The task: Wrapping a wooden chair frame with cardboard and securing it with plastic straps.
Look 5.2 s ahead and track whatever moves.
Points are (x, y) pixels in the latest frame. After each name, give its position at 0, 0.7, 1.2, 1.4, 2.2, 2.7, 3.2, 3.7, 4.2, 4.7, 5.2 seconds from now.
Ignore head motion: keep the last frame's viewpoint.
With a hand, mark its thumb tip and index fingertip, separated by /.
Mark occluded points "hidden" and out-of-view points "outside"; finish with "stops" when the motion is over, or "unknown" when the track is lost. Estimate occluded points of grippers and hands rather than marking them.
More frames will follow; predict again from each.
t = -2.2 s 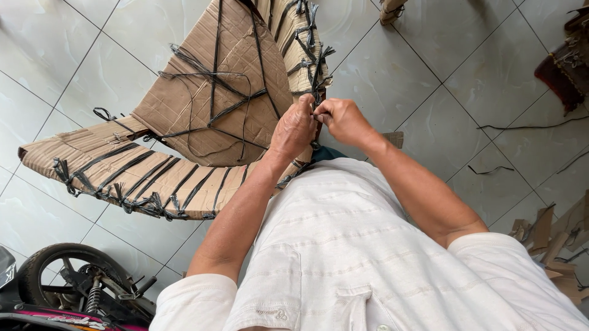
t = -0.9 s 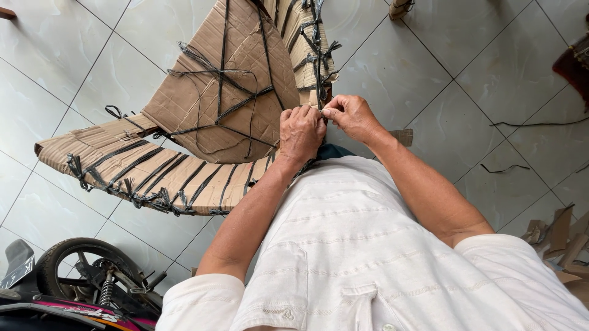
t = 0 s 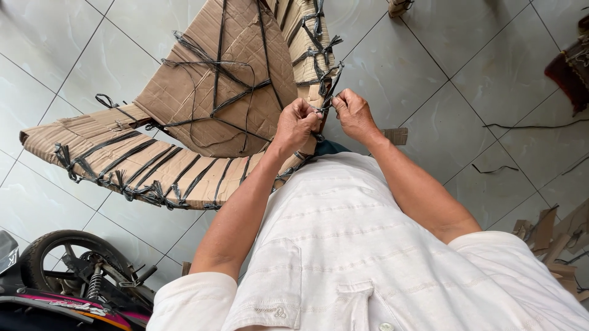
black plastic strap: (246, 65) (246, 65) (246, 65) (246, 65) (246, 65) (246, 65) (263, 89) (200, 116) (170, 122) (185, 160) (184, 176)
left hand: (318, 117)/(317, 118) (214, 141)/(205, 130) (155, 171)/(121, 172) (158, 171)/(127, 170) (158, 169)/(132, 164) (161, 170)/(147, 167) (157, 166)/(141, 161) (158, 164)/(141, 161) (166, 154)/(169, 145) (171, 179)/(187, 187) (174, 188)/(180, 201)
right hand: (333, 98)/(336, 107) (359, 88)/(358, 93) (281, 50)/(278, 51) (233, 115)/(231, 115) (235, 136)/(231, 127) (246, 146)/(248, 144) (264, 144)/(262, 143) (210, 138)/(200, 126) (189, 186)/(163, 174) (182, 185)/(164, 181) (147, 194)/(136, 163)

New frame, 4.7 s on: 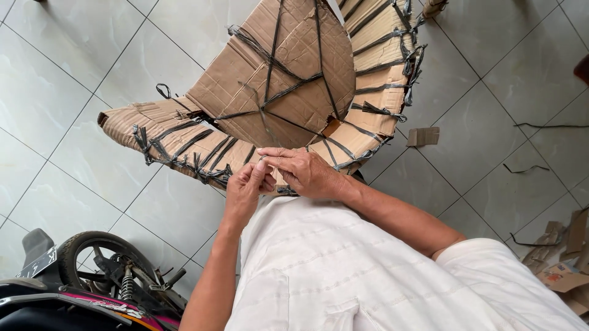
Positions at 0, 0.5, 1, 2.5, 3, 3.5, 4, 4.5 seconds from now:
black plastic strap: (263, 147) (263, 164) (245, 174) (265, 178) (271, 169) (275, 167) (262, 192) (268, 201)
left hand: (261, 163)/(272, 173) (267, 171)/(266, 186) (216, 171)/(227, 186) (234, 192)/(238, 200) (229, 188)/(237, 199) (233, 192)/(235, 195) (254, 187)/(259, 200) (254, 204)/(254, 208)
right hand: (279, 166)/(261, 162) (255, 172)/(243, 140) (260, 174)/(264, 188) (283, 164)/(288, 173) (294, 149)/(299, 158) (304, 138)/(310, 150) (258, 193)/(245, 179) (272, 199)/(273, 207)

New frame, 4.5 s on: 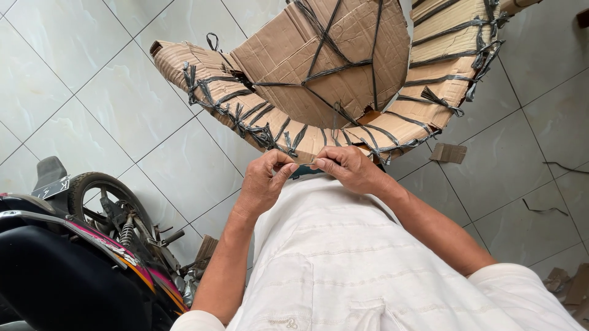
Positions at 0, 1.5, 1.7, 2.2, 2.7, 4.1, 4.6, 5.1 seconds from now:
black plastic strap: (305, 165) (318, 81) (304, 78) (273, 93) (269, 103) (224, 111) (217, 110) (218, 109)
left hand: (295, 162)/(293, 167) (176, 156)/(187, 164) (177, 155)/(186, 161) (240, 137)/(242, 138) (255, 153)/(253, 153) (218, 114)/(221, 111) (220, 116)/(225, 114) (216, 111)/(220, 109)
right hand: (316, 160)/(314, 169) (327, 85)/(326, 83) (307, 79)/(308, 78) (275, 90)/(274, 94) (261, 95)/(262, 100) (226, 110)/(234, 116) (210, 94)/(212, 92) (219, 101)/(224, 108)

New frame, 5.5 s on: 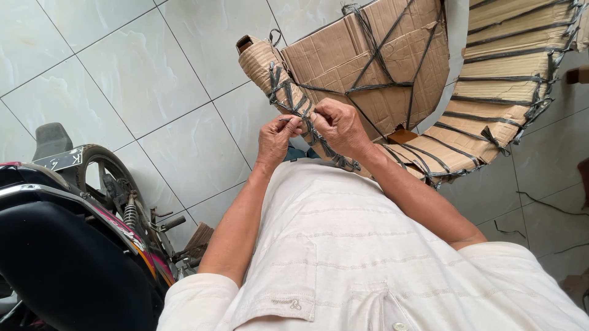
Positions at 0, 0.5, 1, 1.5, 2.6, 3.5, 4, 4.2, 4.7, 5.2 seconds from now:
black plastic strap: (306, 119) (314, 112) (301, 117) (294, 114) (303, 124) (304, 130) (319, 119) (319, 121) (310, 115) (309, 115)
left hand: (297, 118)/(300, 118) (302, 117)/(304, 119) (295, 109)/(301, 116) (293, 107)/(296, 119) (308, 135)/(299, 131) (299, 139)/(301, 141) (302, 123)/(307, 121) (307, 117)/(310, 120) (300, 113)/(303, 113) (301, 115)/(304, 115)
right hand: (313, 111)/(315, 117) (329, 113)/(316, 95) (302, 125)/(302, 116) (301, 123)/(303, 126) (303, 127)/(303, 131) (306, 123)/(307, 124) (342, 116)/(344, 119) (331, 122)/(334, 124) (317, 95)/(310, 99) (320, 110)/(312, 105)

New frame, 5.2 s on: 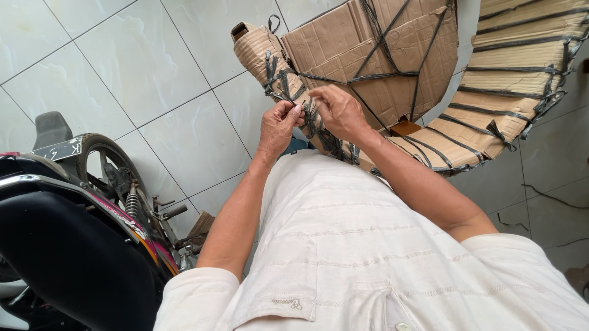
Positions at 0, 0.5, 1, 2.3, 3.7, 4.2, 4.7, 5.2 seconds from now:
cardboard-wrapped wooden chair: (364, 80) (364, 80) (364, 80) (364, 80) (364, 80) (364, 80) (378, 82) (393, 88)
left hand: (299, 106)/(302, 106) (298, 102)/(299, 104) (296, 103)/(297, 101) (295, 115)/(295, 105) (297, 119)/(295, 121) (287, 125)/(280, 122) (302, 123)/(294, 124) (300, 141)/(296, 142)
right hand: (318, 101)/(311, 96) (306, 104)/(303, 107) (300, 110)/(301, 110) (304, 111)/(304, 115) (306, 105)/(307, 108) (355, 110)/(355, 105) (390, 143)/(393, 143) (400, 144)/(398, 147)

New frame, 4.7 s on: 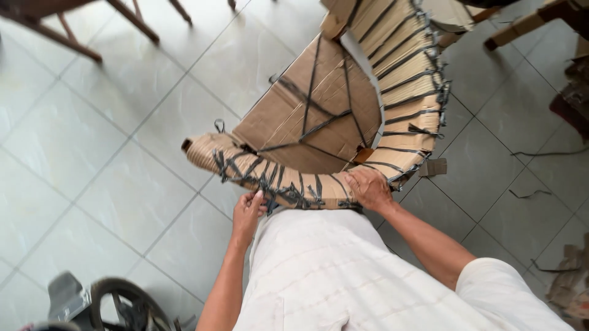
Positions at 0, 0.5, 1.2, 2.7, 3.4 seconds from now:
cardboard-wrapped wooden chair: (311, 136) (322, 136) (335, 142) (357, 156) (397, 161)
left hand: (260, 193)/(259, 196) (269, 208)/(269, 209) (277, 255)/(274, 257) (318, 239)/(313, 236) (443, 238)/(430, 237)
right hand: (344, 177)/(349, 176) (350, 175)/(352, 177) (351, 178)/(353, 182) (373, 217)/(365, 206) (423, 292)/(414, 285)

